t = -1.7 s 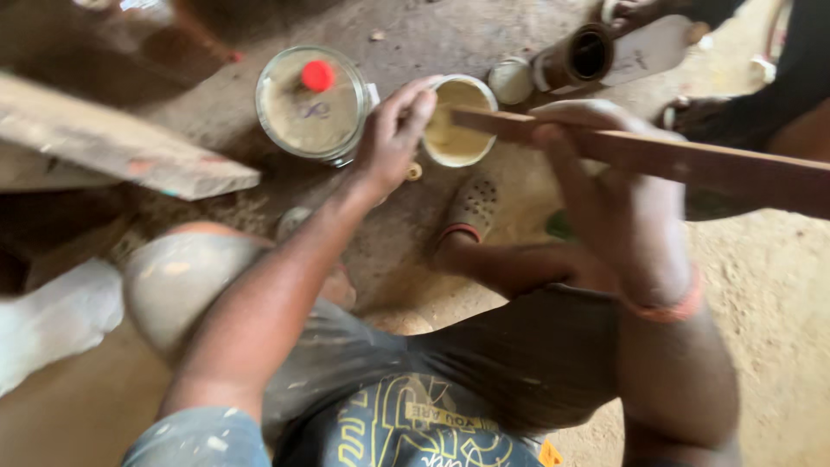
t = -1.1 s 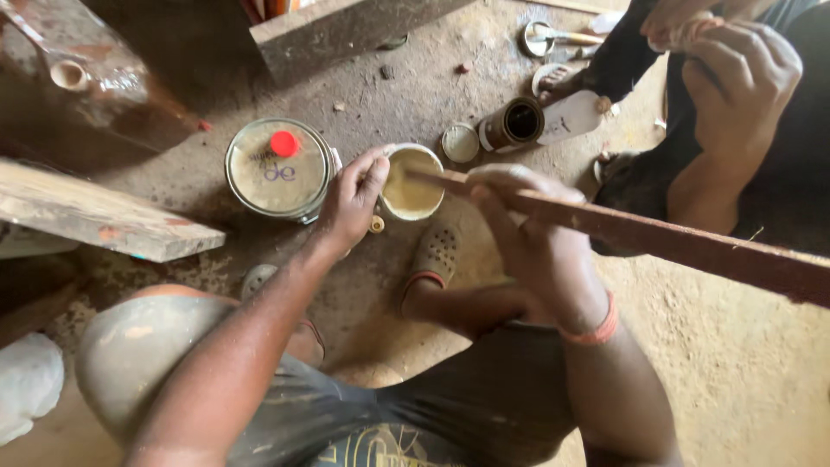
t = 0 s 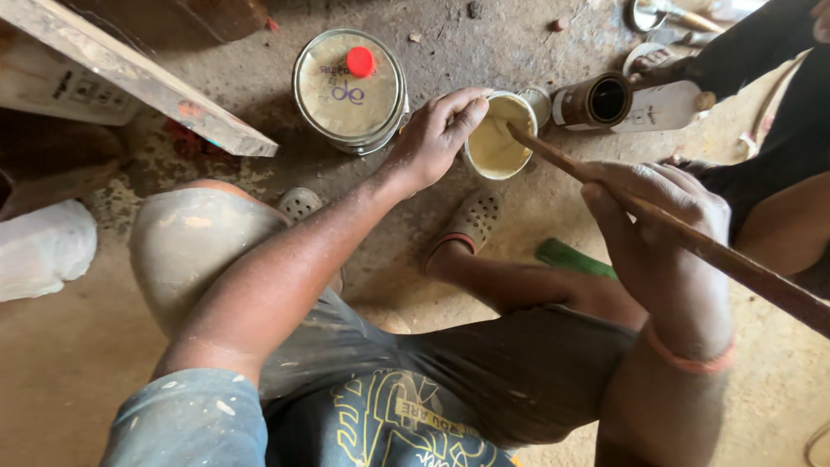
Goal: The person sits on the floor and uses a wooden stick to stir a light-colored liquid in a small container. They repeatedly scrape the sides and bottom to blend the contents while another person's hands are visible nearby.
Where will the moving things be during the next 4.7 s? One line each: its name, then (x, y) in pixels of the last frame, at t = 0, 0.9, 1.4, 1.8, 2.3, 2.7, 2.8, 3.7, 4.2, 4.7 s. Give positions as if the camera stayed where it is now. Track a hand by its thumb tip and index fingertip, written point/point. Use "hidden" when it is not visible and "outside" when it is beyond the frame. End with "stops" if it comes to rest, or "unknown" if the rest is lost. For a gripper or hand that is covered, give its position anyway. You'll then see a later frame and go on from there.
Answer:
small white paint container: (498, 135) (501, 143) (501, 140) (489, 134) (487, 130) (504, 126) (504, 124) (504, 132) (499, 123) (504, 100)
long wooden stirring stick: (661, 223) (649, 200) (657, 208) (735, 231) (786, 247) (678, 196) (665, 186) (624, 175) (625, 152) (613, 148)
left hand: (484, 105)/(487, 94) (489, 111)/(494, 99) (488, 108)/(493, 99) (475, 101)/(479, 90) (471, 98)/(473, 88) (478, 101)/(484, 86) (480, 100)/(485, 84) (482, 109)/(487, 90) (474, 110)/(474, 86) (473, 89)/(468, 61)
right hand: (587, 182)/(589, 173) (603, 194)/(601, 174) (588, 186)/(589, 168) (585, 179)/(594, 159) (612, 163)/(625, 142) (613, 173)/(617, 163) (624, 172)/(626, 161) (598, 175)/(593, 168) (683, 177)/(668, 160) (673, 183)/(647, 179)

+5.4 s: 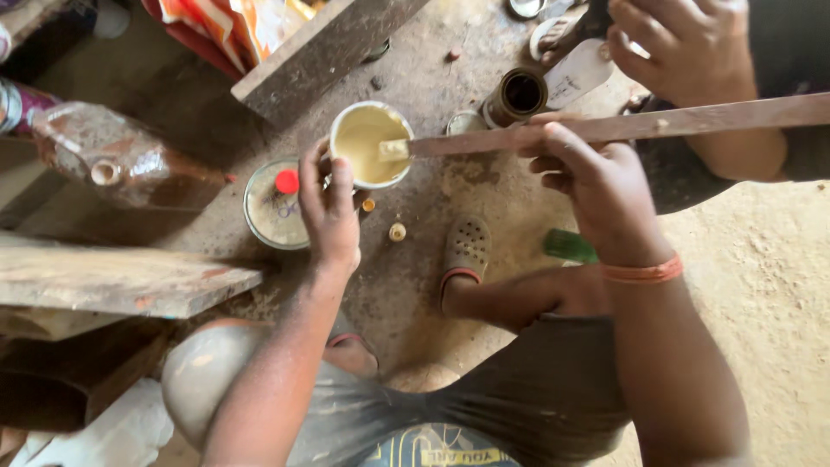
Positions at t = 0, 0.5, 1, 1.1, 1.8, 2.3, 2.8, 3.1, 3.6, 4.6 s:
small white paint container: (371, 145) (395, 145) stops
long wooden stirring stick: (610, 128) (554, 201) (544, 210) (542, 209) (532, 211) stops
left hand: (341, 160)/(337, 142) (375, 174)/(348, 139) (367, 165)/(357, 143) (366, 165)/(360, 144) stops
right hand: (559, 128)/(538, 121) (570, 201)/(558, 185) (562, 213)/(557, 199) (555, 212)/(554, 198) (534, 212)/(542, 201) (531, 218)/(540, 203) stops

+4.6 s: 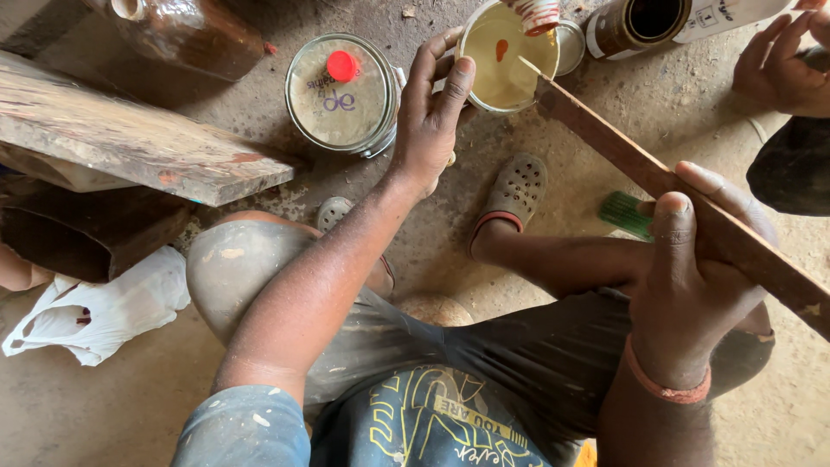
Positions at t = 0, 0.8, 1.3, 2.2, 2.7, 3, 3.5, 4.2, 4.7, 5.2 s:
small white paint container: (508, 54) (506, 56) (508, 54) (513, 52) (510, 77) (510, 77) (512, 86) (510, 92) (510, 98) (503, 106)
long wooden stirring stick: (674, 191) (669, 192) (672, 192) (677, 178) (638, 101) (622, 100) (625, 129) (656, 132) (646, 141) (649, 180)
left hand: (463, 67)/(463, 35) (463, 68)/(462, 33) (463, 66)/(461, 32) (464, 64)/(463, 29) (473, 77)/(473, 48) (473, 76)/(473, 47) (473, 78)/(480, 49) (477, 81)/(486, 55) stops
right hand: (671, 198)/(693, 183) (663, 199)/(683, 182) (667, 194)/(685, 180) (688, 185)/(710, 164) (630, 118)/(614, 107) (629, 132)/(611, 112) (598, 127)/(590, 111) (596, 136)/(586, 119) (587, 136)/(583, 118) (575, 157)/(569, 143)

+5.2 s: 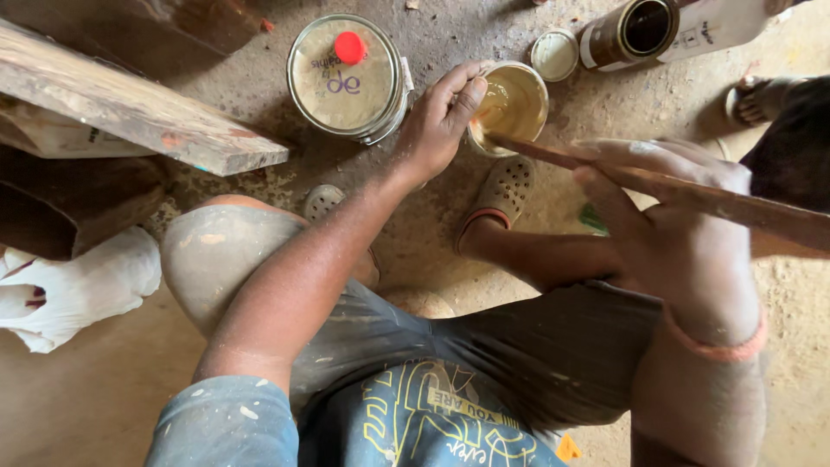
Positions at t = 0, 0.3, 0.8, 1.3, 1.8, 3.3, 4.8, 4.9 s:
long wooden stirring stick: (659, 184) (658, 183) (674, 150) (671, 129) (663, 145) (655, 175) (653, 163) (656, 140)
right hand: (591, 158)/(586, 145) (593, 157)/(585, 142) (613, 140)/(610, 133) (631, 125)/(627, 122) (620, 140)/(619, 130) (609, 158)/(609, 144) (602, 150)/(607, 137) (615, 143)/(612, 127)

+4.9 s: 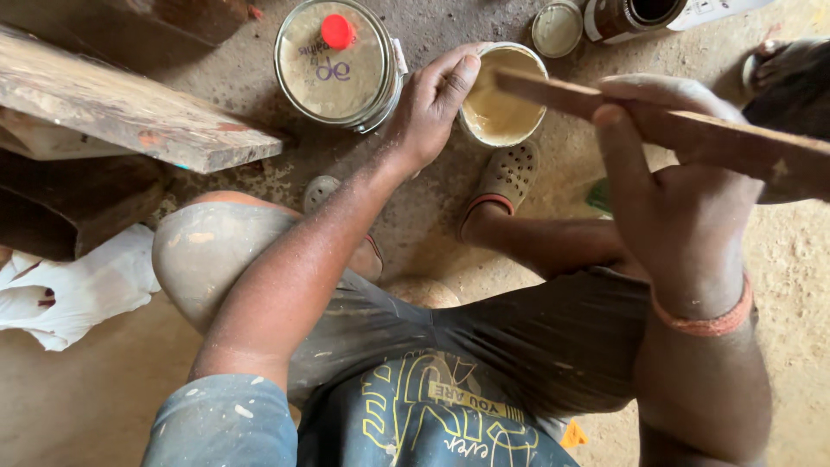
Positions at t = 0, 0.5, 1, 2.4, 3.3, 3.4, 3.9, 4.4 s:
small white paint container: (502, 95) (500, 103) (503, 98) (507, 94) (506, 92) (507, 95) (508, 67) (483, 50)
long wooden stirring stick: (661, 125) (663, 156) (707, 154) (699, 154) (679, 134) (678, 114) (650, 93) (640, 98)
left hand: (469, 65)/(486, 52) (474, 68)/(486, 58) (475, 65)/(487, 52) (473, 69)/(484, 50) (476, 71)/(483, 48) (476, 69)/(483, 45) (462, 45)/(473, 12) (431, 31)/outside
right hand: (617, 128)/(613, 112) (603, 140)/(605, 128) (628, 135)/(629, 126) (608, 131)/(613, 108) (630, 130)/(629, 120) (667, 119)/(664, 103) (731, 97)/(703, 79) (725, 115)/(704, 108)

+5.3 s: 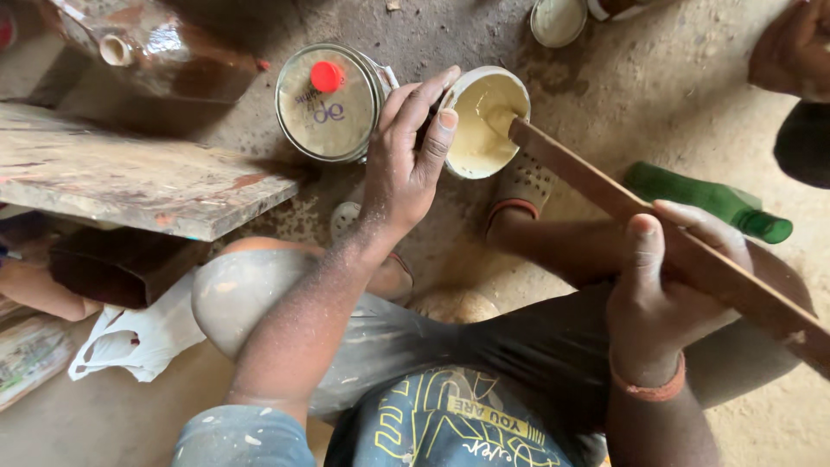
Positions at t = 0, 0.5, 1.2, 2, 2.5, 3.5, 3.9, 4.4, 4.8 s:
small white paint container: (484, 122) (485, 128) (467, 125) (479, 133) (483, 132) (467, 133) (472, 132) (480, 130) (484, 131)
long wooden stirring stick: (661, 233) (640, 206) (681, 226) (629, 214) (628, 205) (580, 180) (591, 182) (613, 190) (599, 212)
left hand: (452, 117)/(451, 77) (448, 119)/(449, 79) (434, 111)/(433, 77) (451, 118)/(452, 85) (450, 117)/(453, 82) (436, 109)/(444, 83) (437, 109)/(451, 83) (441, 112)/(458, 85) (445, 108)/(462, 82)
right hand: (642, 220)/(668, 216) (683, 217)/(681, 210) (648, 205)/(647, 190) (639, 209)/(637, 205) (675, 213)/(670, 203) (555, 155)/(549, 153) (573, 175)/(572, 173) (568, 170)/(554, 162) (543, 186)/(547, 174)

